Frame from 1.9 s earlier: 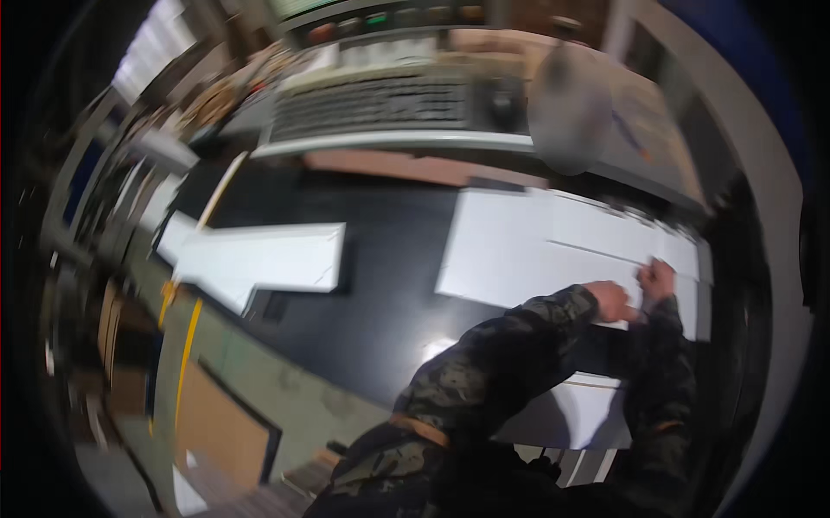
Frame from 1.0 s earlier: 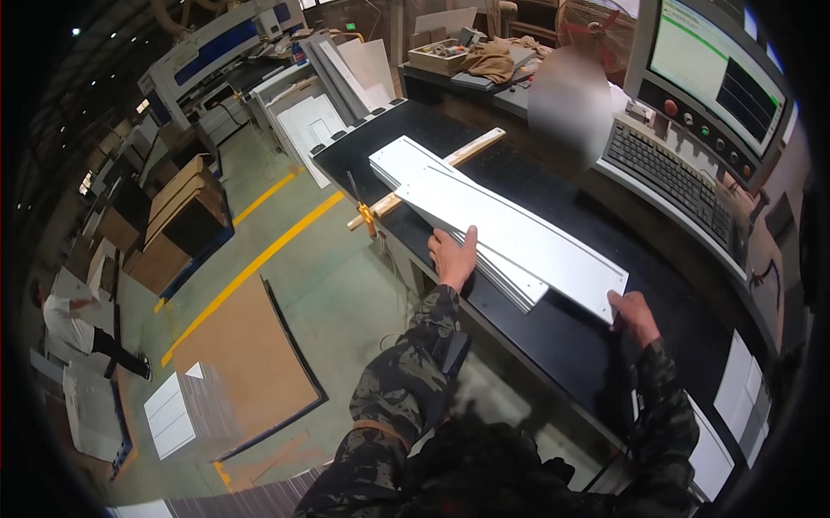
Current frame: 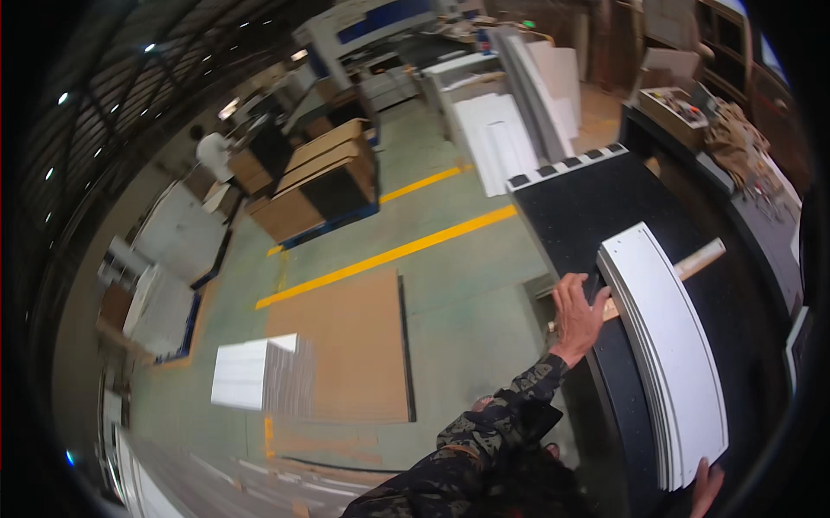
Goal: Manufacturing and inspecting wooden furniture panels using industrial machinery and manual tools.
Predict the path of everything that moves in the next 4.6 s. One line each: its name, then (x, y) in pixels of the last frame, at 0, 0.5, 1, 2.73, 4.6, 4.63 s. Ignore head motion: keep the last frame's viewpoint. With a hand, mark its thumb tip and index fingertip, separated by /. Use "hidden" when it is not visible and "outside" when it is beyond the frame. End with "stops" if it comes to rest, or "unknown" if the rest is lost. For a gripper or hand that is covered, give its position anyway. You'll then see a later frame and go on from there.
yellow air blow gun: (555, 324) (590, 384) (636, 284) (630, 365) hidden hidden
left hand: (603, 289)/(581, 273) (626, 306)/(633, 332) (633, 358)/(643, 332) (566, 312)/(588, 296) (348, 200)/(350, 202) (348, 191)/(350, 194)
right hand: (704, 462)/(705, 464) (579, 396)/(613, 358) (628, 293)/(647, 280) (619, 367)/(622, 350) (429, 144)/(433, 146) (430, 144)/(434, 147)

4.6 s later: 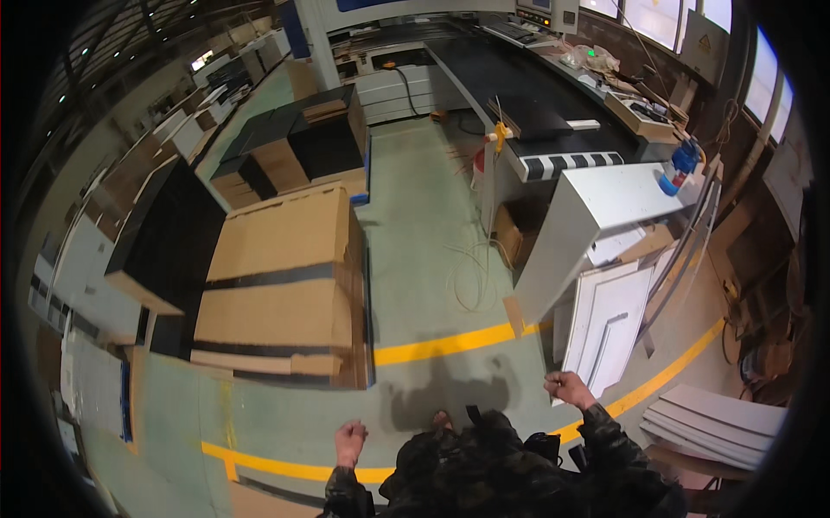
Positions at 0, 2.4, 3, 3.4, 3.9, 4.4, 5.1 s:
black square panel: (324, 107) (321, 104) (399, 25) (423, 22) (436, 8) (458, 40) (464, 38)
black panel with drilled holes: hidden hidden (470, 46) (470, 48) (473, 59) (474, 75) (474, 81)
left hand: (360, 426)/(363, 426) (315, 132)/(313, 137) (381, 56)/(386, 52) (408, 49)/(411, 45) (428, 34)/(432, 35) (459, 53)/(462, 56) (465, 54)/(461, 53)
right hand: (546, 385)/(546, 381) (401, 78)/(403, 79) (474, 54)/(480, 52) (473, 63)/(479, 60) (474, 69)/(481, 68) (458, 85)/(467, 85) (456, 87)/(464, 88)

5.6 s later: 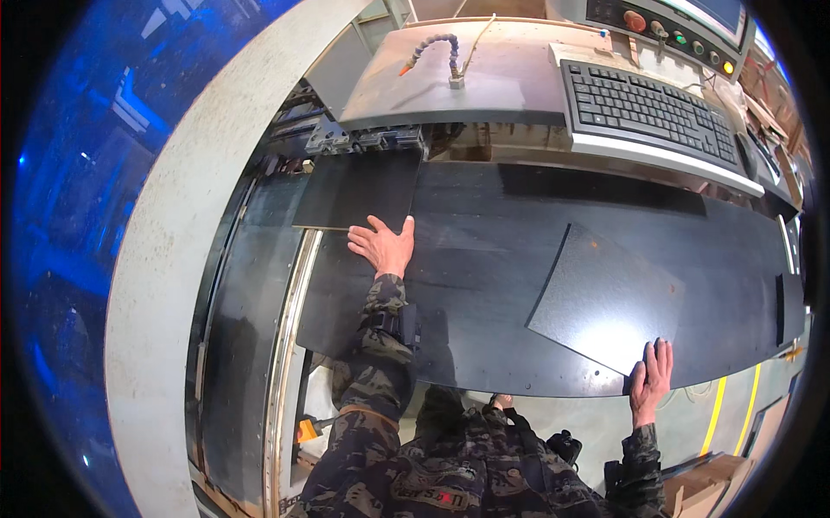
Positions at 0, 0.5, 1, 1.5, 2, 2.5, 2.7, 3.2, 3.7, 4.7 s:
black square panel: (359, 190) (356, 192) (401, 190) hidden hidden hidden hidden hidden hidden hidden
black panel with drilled holes: (607, 300) (606, 302) (615, 305) (649, 330) (764, 331) (772, 302) (772, 302) (788, 303) stops
yellow air blow gun: hidden hidden hidden hidden hidden hidden (787, 353) hidden (801, 310) (774, 287)
left hand: (407, 219)/(365, 217) (404, 222)/(363, 221) (461, 234)/(432, 213) (583, 311)/(577, 273) (740, 307)/(735, 308) (759, 294)/(748, 289) (762, 299)/(748, 285) (777, 327)/(781, 305) (766, 343)/(775, 330) (763, 349)/(771, 330)
right hand: (643, 364)/(650, 346) (642, 367)/(649, 347) (632, 359)/(646, 342) (661, 388)/(656, 378) (773, 370)/(770, 362) (776, 362)/(781, 364) (770, 355)/(776, 353) unknown

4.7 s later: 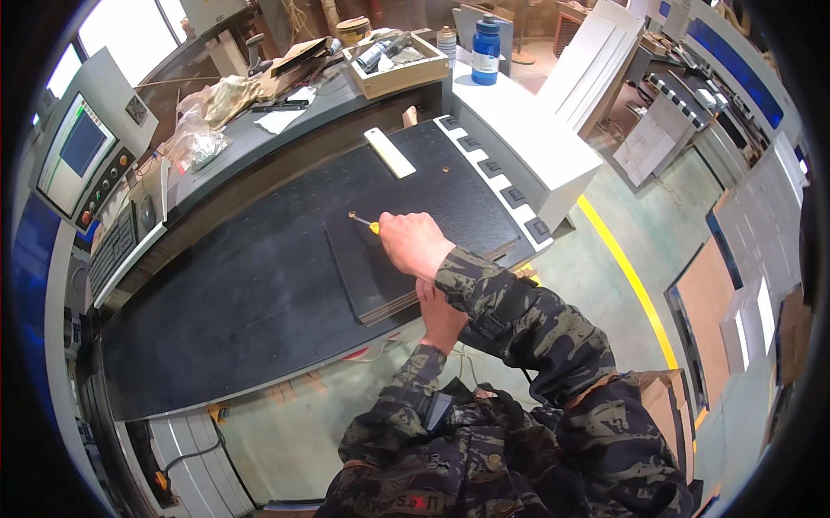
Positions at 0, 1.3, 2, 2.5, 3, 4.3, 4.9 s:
yellow air blow gun: (376, 228) (491, 281) (404, 297) hidden hidden hidden hidden
left hand: (471, 294)/(455, 267) (456, 297)/(451, 266) (491, 348)/(485, 343) (580, 240)/(574, 241) (665, 193)/(661, 194) (726, 147)/(724, 145) (720, 131)/(718, 131)
right hand: (390, 240)/(395, 235) (493, 301)/(486, 286) (637, 310)/(634, 299) (687, 313)/(685, 318) (697, 335)/(693, 337) (724, 146)/(721, 148) (722, 115)/(719, 119)

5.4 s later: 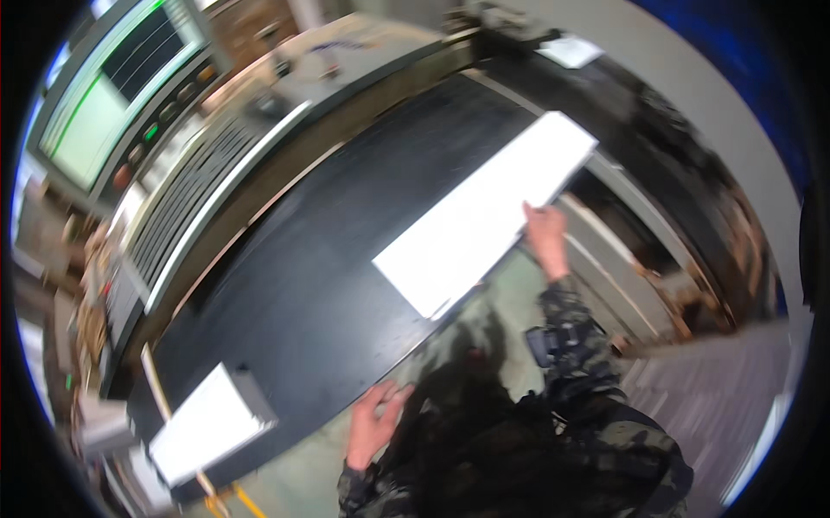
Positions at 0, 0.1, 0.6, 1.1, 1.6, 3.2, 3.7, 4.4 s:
long white grooved panel: (482, 214) (495, 220) (499, 214) (500, 214) (505, 209) (514, 220) stops
left hand: (401, 398)/(396, 383) (407, 391)/(400, 378) (243, 371)/(221, 360) (240, 377)/(220, 363) (455, 305)/(420, 241) (352, 335)/(343, 319) (362, 330)/(354, 313) (457, 305)/(447, 281)
right hand: (523, 204)/(529, 219) (535, 208)/(538, 228) (545, 191)/(549, 212) (548, 199)/(552, 215) (536, 203)/(537, 215) (536, 204)/(534, 208) (534, 204)/(534, 203) (535, 201)/(534, 214)

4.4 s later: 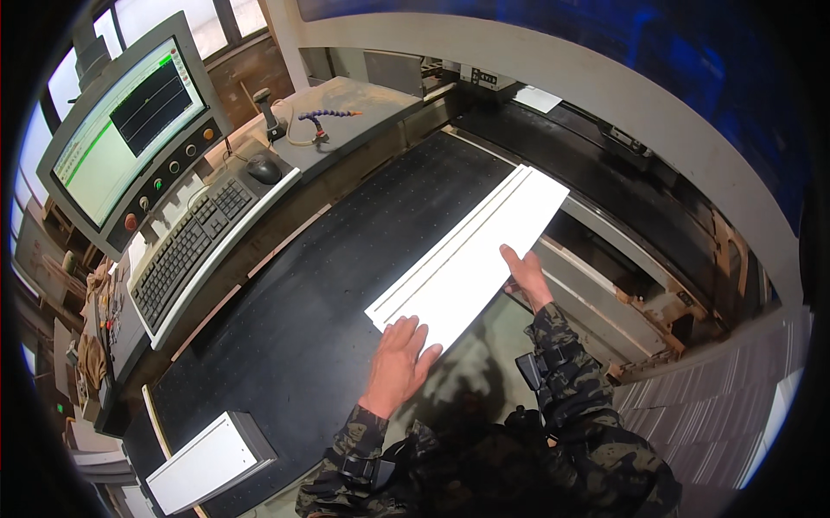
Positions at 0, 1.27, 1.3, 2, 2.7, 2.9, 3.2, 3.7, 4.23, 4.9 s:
long white grooved panel: (537, 98) (537, 98) (537, 98) (537, 98) (380, 182) (389, 175) (379, 179) (234, 340) (245, 433) (230, 426)
long white grooved panel: (473, 263) (478, 264) (479, 263) (474, 267) (482, 277) (489, 276) (489, 277) (506, 280) (507, 272) (438, 174)
left hand: (433, 349)/(422, 328) (436, 349)/(424, 329) (436, 349)/(424, 330) (436, 360)/(428, 338) (365, 229)/(334, 212) (369, 225)/(337, 207) (364, 224)/(336, 209) (217, 464)/(163, 420) outside/(185, 479) (445, 248)/(430, 236)
right hand: (502, 246)/(503, 258) (504, 247)/(501, 257) (504, 247)/(502, 256) (512, 243)/(507, 260) (513, 262)/(508, 261) (514, 274)/(510, 274) (517, 269)/(513, 270) (537, 245)/(536, 253) (540, 236)/(533, 243) (468, 155)/(466, 163)

